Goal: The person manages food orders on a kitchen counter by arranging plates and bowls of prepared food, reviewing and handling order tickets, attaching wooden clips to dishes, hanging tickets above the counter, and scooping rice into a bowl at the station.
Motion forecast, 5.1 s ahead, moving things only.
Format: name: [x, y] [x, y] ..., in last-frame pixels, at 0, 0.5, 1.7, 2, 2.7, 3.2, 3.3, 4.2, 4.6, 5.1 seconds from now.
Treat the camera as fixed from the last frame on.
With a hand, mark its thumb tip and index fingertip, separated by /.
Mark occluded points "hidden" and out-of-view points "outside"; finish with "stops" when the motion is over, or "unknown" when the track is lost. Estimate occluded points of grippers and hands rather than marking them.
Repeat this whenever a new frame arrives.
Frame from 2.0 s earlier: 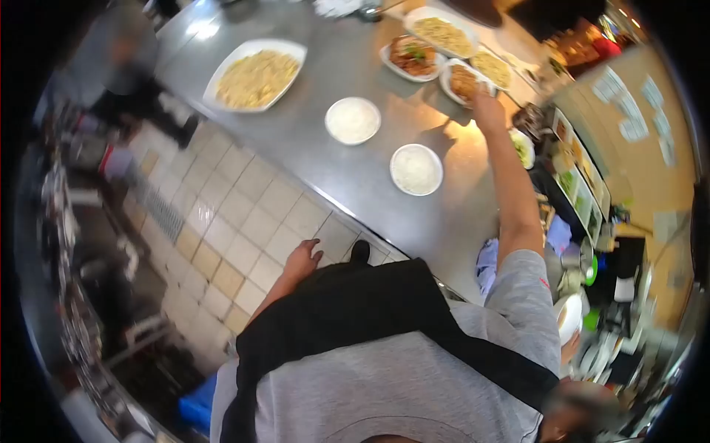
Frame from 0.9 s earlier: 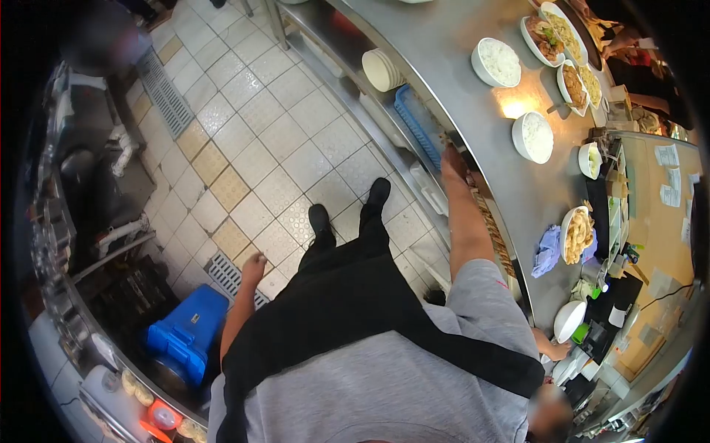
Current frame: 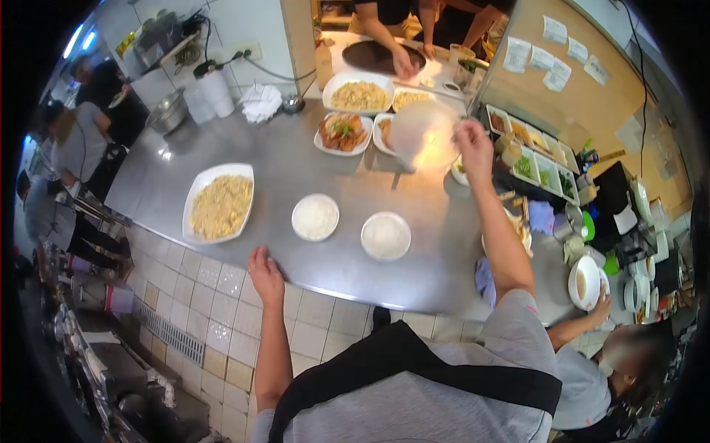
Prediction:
clear round plastic container: [425, 133] [452, 89] hidden hidden hidden hidden hidden hidden hidden hidden
left hand: [270, 261]/[263, 248] [282, 242]/[270, 229] stops
right hand: [457, 130]/[457, 127] [464, 98]/[471, 93] [516, 74]/[513, 57] [513, 71]/[509, 57] [513, 76]/[510, 62] stops

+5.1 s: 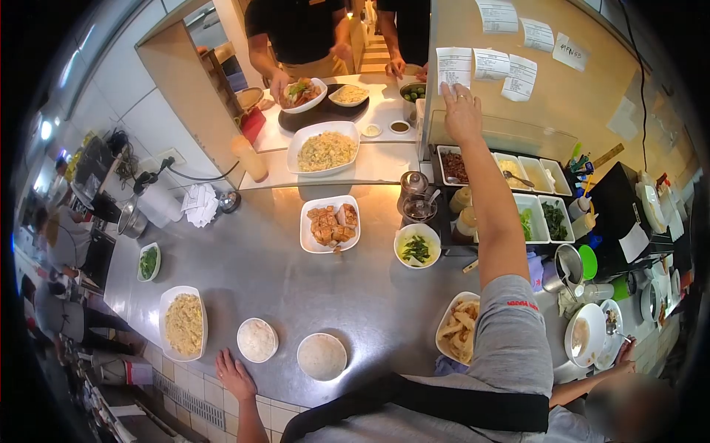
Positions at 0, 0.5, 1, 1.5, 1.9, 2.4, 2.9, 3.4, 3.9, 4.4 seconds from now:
small white bowl of rice: [257, 340] [257, 340] [257, 340] [257, 340] [257, 340] [260, 338] [282, 347] stops
left hand: [237, 362]/[225, 351] [237, 361]/[225, 350] [237, 361]/[225, 350] [237, 361]/[225, 350] [236, 364]/[224, 354] [236, 341]/[243, 329] [258, 348]/[265, 336] stops
right hand: [453, 107]/[445, 85] [453, 109]/[445, 84] [452, 107]/[448, 87] [449, 120]/[437, 96] [378, 253]/[365, 229] [343, 372]/[344, 349] [344, 361]/[345, 335] [344, 362]/[344, 328] [346, 347]/[346, 327] [354, 332]/[346, 332]

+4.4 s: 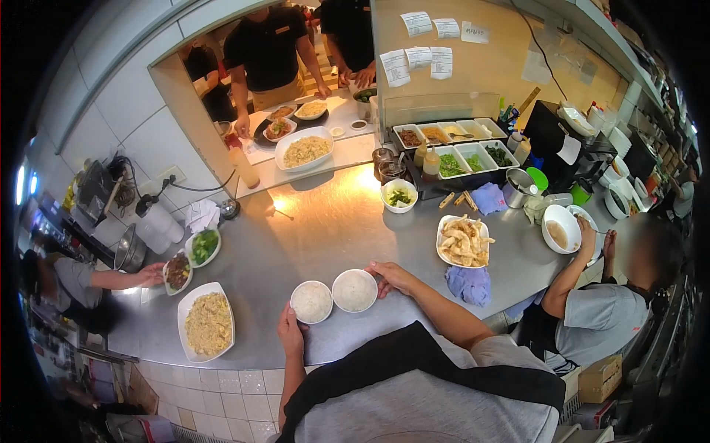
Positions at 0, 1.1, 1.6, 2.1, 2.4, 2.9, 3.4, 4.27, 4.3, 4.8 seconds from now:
square white plate of pale battered strips: [463, 241] [463, 241] [463, 241] [395, 222] [346, 229] [331, 250] stops
left hand: [290, 310]/[292, 302] [304, 308]/[304, 299] [303, 307]/[304, 299] [304, 308]/[304, 300] [303, 309]/[304, 302] [332, 375]/[320, 362] [365, 365]/[360, 355] [372, 383]/[366, 373] stops
right hand: [372, 263]/[364, 273] [456, 247]/[454, 245] [484, 259]/[478, 257] [424, 231]/[414, 225] [372, 232]/[365, 227] [395, 252]/[393, 244] [454, 359]/[453, 353] [423, 362]/[420, 354] [424, 363]/[421, 356] [426, 372]/[422, 371]

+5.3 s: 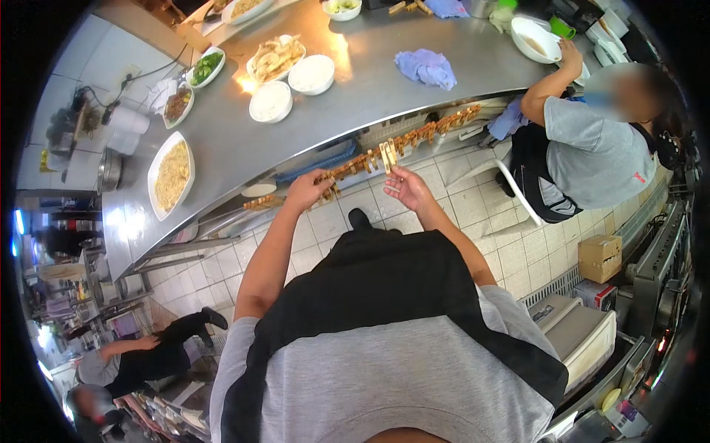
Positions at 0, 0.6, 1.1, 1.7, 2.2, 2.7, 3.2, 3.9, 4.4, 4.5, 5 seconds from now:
small white bowl of rice: [271, 102] [271, 102] [271, 102] [271, 102] [270, 102] [260, 78] [257, 71] stops
white bowl of rice: [312, 74] [312, 74] [312, 74] [312, 74] [312, 74] [312, 74] [313, 77] [315, 48] [295, 52] stops
square white plate of pale battered strips: [275, 59] [275, 59] [275, 59] [275, 59] [275, 59] [266, 43] [268, 36] stops
wooden clip: [388, 156] [372, 164] [375, 167] [271, 66] hidden hidden hidden hidden hidden hidden hidden
left hand: [332, 182]/[326, 174] [330, 185]/[323, 173] [331, 184]/[326, 172] [245, 127]/[238, 113] [259, 120]/[253, 113] [251, 94]/[247, 89] [247, 88]/[244, 82] [246, 88]/[244, 82] [243, 89]/[245, 84] [244, 88]/[246, 83] [205, 108]/[203, 109]
right hand: [394, 167]/[391, 169] [379, 172]/[376, 169] [380, 182]/[384, 185] [278, 65]/[279, 59] [308, 44]/[310, 42] [289, 40]/[285, 41] [317, 53]/[312, 61] [329, 40]/[324, 41] [337, 43]/[334, 49] [327, 54]/[325, 62] [349, 39]/[340, 37]

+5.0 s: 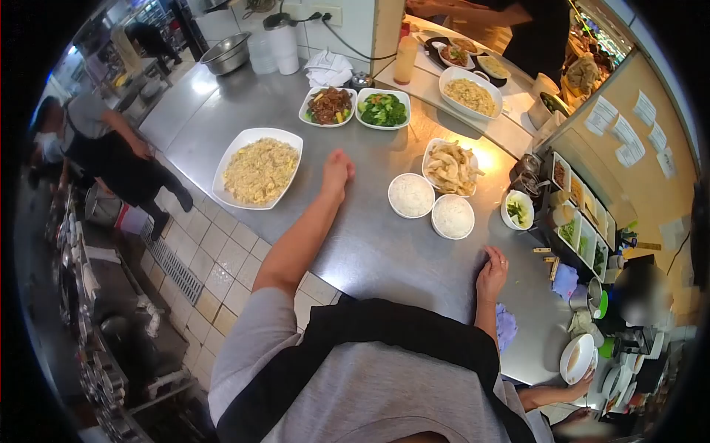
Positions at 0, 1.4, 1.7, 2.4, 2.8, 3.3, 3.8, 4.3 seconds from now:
white dish of brown stir-fried meat: [328, 106] [368, 93] [482, 134] [520, 151] [533, 124] [523, 131] [551, 136] [551, 136]
squeeze bottle of brown sauce: [560, 216] [560, 216] [572, 203] [548, 157] [584, 190] [576, 208] [564, 213] [564, 213]
left hand: [345, 158]/[343, 150] [349, 114]/[349, 110] [449, 141]/[451, 142] [491, 150]/[490, 150] [515, 132]/[514, 127] [510, 139]/[504, 134] [447, 100]/[439, 88] [358, 120]/[356, 114]
right hand: [491, 257]/[489, 247] [561, 233]/[576, 235] [561, 200]/[578, 203] [548, 166]/[554, 156] [581, 183]/[591, 177] [572, 205]/[585, 201] [560, 210]/[576, 203] [590, 147]/[596, 135]

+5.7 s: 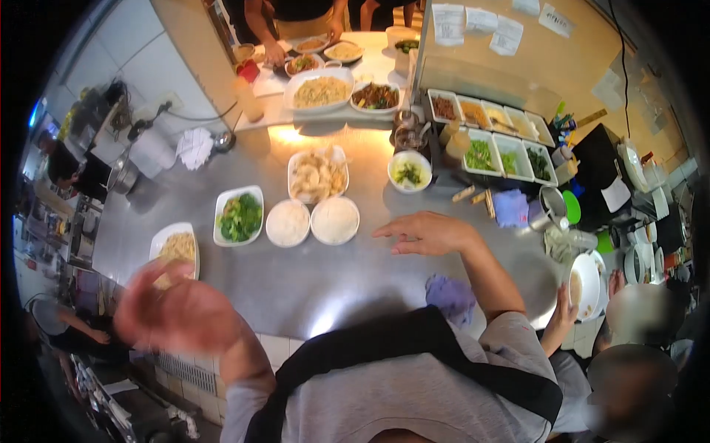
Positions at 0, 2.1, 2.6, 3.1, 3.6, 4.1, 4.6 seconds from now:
right hand: [398, 250]/[383, 234] [403, 240]/[401, 228] [393, 42]/[407, 48] [396, 32]/[391, 42] [333, 322]/[311, 317] [381, 307]/[373, 304] [433, 254]/[436, 247]

